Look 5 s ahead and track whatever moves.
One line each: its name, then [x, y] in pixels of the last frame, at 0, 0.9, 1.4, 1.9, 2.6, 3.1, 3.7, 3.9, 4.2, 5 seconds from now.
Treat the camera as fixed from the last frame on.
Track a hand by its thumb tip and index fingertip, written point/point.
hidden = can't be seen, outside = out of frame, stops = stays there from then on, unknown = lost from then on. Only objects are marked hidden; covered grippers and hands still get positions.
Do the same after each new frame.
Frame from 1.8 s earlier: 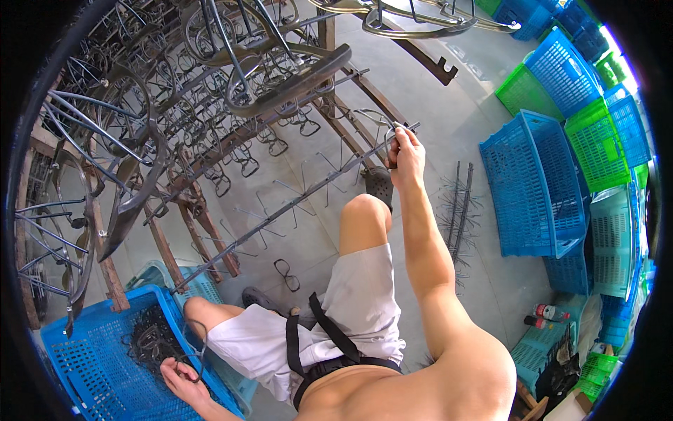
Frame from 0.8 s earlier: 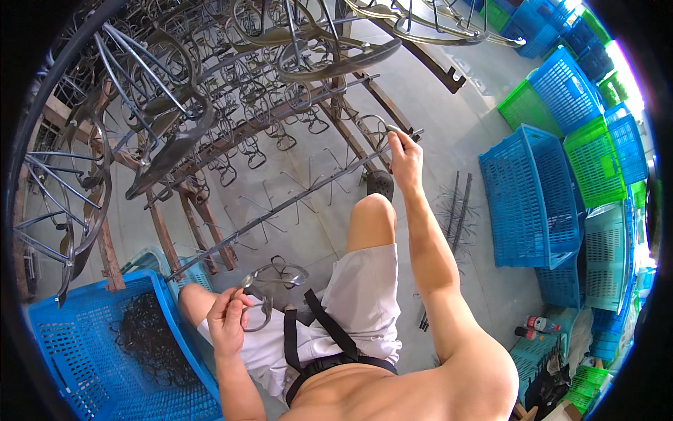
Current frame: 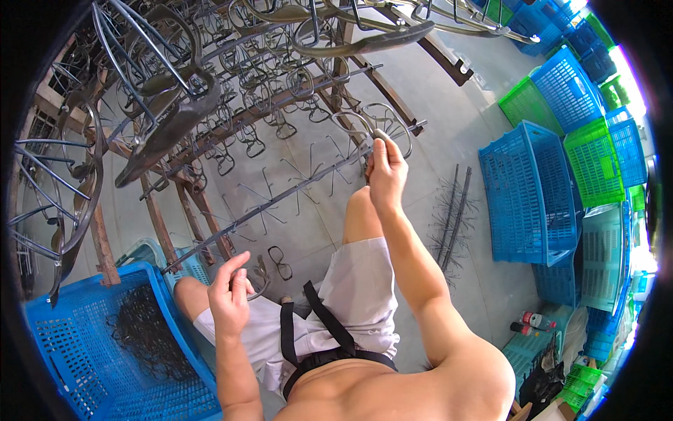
dark eyeglass frame: [357, 135] [345, 145] [355, 144] stops
dark eyeglass frame: [256, 280] [255, 260] [282, 287] [307, 165] [309, 165] [303, 166] hidden hidden hidden [304, 170]
dark eyeglass frame: hidden hidden hidden hidden hidden hidden [135, 342] [137, 341] [178, 354] [264, 187]
dark eyeglass frame: hidden hidden hidden hidden hidden hidden [133, 345] [132, 350] [189, 356] [191, 307]
dark eyeglass frame: hidden hidden hidden hidden hidden hidden [135, 346] [133, 351] [193, 358] [203, 320]
dark eyeglass frame: hidden hidden hidden hidden hidden hidden [136, 348] [134, 354] [199, 362] [211, 325]
left hand: [242, 273]/[240, 256] [223, 279]/[237, 282] [253, 272]/[261, 267] [155, 286]/[158, 282] [170, 320]/[164, 318] [146, 329]/[140, 318] [123, 348]/[121, 343] [121, 354]/[115, 347] [181, 352]/[172, 339] [196, 328]/[195, 325]
right hand: [378, 143]/[371, 138] [354, 138]/[351, 135] [301, 263]/[297, 226] [330, 177]/[328, 166] [325, 160]/[319, 155] [318, 159]/[319, 151] [221, 285]/[212, 270] [189, 333]/[177, 325] [179, 343]/[164, 335] [279, 174]/[274, 171]

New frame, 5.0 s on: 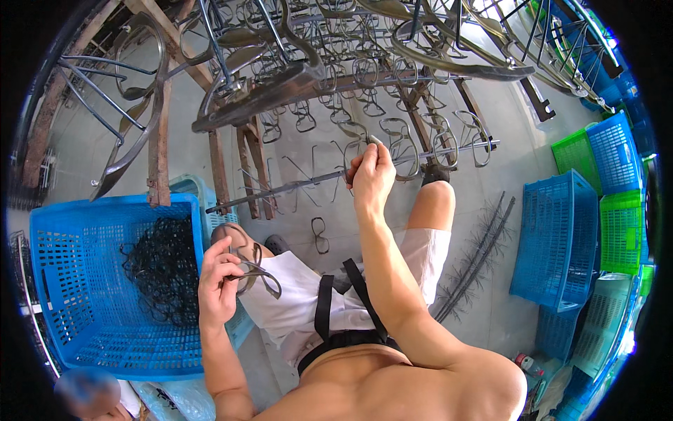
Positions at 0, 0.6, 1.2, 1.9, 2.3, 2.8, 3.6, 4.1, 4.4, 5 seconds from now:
dark eyeglass frame: [354, 154] [343, 159] [342, 160] [351, 159] stops
dark eyeglass frame: [240, 253] [230, 265] [239, 271] [317, 219] [315, 173] [311, 172] [295, 173] [306, 171] [299, 180] [299, 180]
dark eyeglass frame: [248, 269] [239, 274] [246, 278] [300, 287] [280, 284] [263, 270] [252, 241] [260, 248] [259, 244] [268, 177]
dark eyeglass frame: [256, 277] [239, 281] [246, 284] [306, 302] [280, 292] [261, 280] [245, 276] [250, 277] [247, 274] [242, 259]
left hand: [236, 276]/[239, 273] [217, 272]/[218, 261] [222, 263]/[228, 259] [285, 274]/[293, 264] [268, 280]/[265, 268] [251, 277]/[248, 270] [230, 270]/[237, 272] [233, 273]/[242, 269] [234, 266]/[242, 259] [231, 214]/[243, 203]
right hand: [373, 146]/[365, 142] [356, 154]/[357, 148] [354, 155]/[357, 144] [330, 233]/[333, 208] [326, 182]/[329, 172] [326, 175]/[326, 166] [300, 176]/[309, 160] [308, 185]/[321, 165] [267, 255]/[274, 221] [277, 175]/[279, 166]

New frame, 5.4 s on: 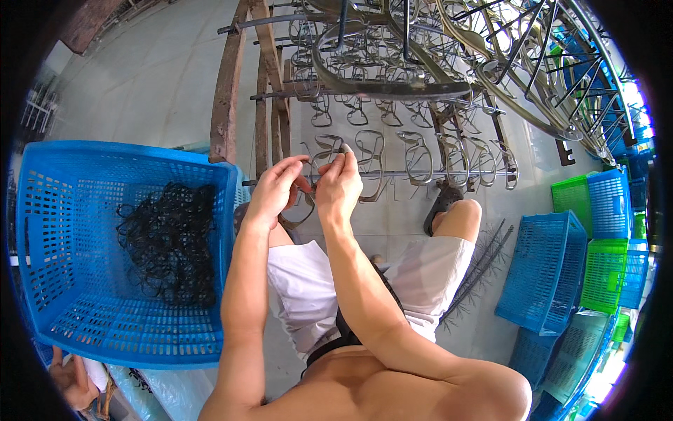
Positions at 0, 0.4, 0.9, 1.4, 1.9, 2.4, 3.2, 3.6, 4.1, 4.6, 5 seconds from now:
dark eyeglass frame: [328, 163] [328, 163] [328, 163] [315, 165] [313, 167] [317, 169] [316, 173] [319, 179] [323, 179] stops
left hand: [298, 163]/[308, 160] [298, 172]/[306, 169] [299, 174]/[308, 172] [296, 176]/[304, 178] [297, 174]/[302, 181] [300, 168]/[306, 178] [303, 151]/[301, 160] [310, 161]/[304, 169] [317, 165]/[314, 171] [321, 166]/[321, 168] [323, 170]/[321, 170]
right hand: [339, 155]/[335, 155] [337, 167]/[333, 162] [336, 167]/[332, 162] [319, 175]/[327, 160] [317, 176]/[323, 160] [324, 175]/[330, 160] [338, 153]/[332, 157] [338, 156]/[329, 163] [334, 164]/[331, 165] [339, 174]/[351, 164] [344, 168]/[356, 162]

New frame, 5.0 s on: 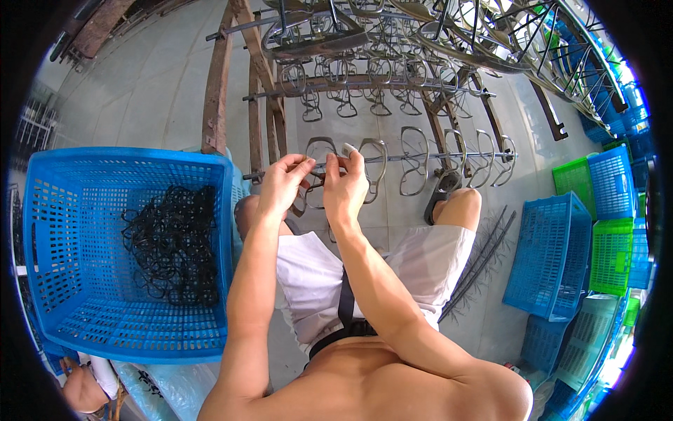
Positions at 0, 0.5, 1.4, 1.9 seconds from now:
dark eyeglass frame: [299, 199] [279, 227] [382, 213] [521, 150]
left hand: [312, 161]/[312, 161] [275, 182]/[283, 188] [209, 239]/[188, 242] [201, 263]/[188, 260]
right hand: [332, 157]/[344, 151] [334, 169]/[346, 152] [403, 213]/[393, 208] [528, 163]/[524, 160]

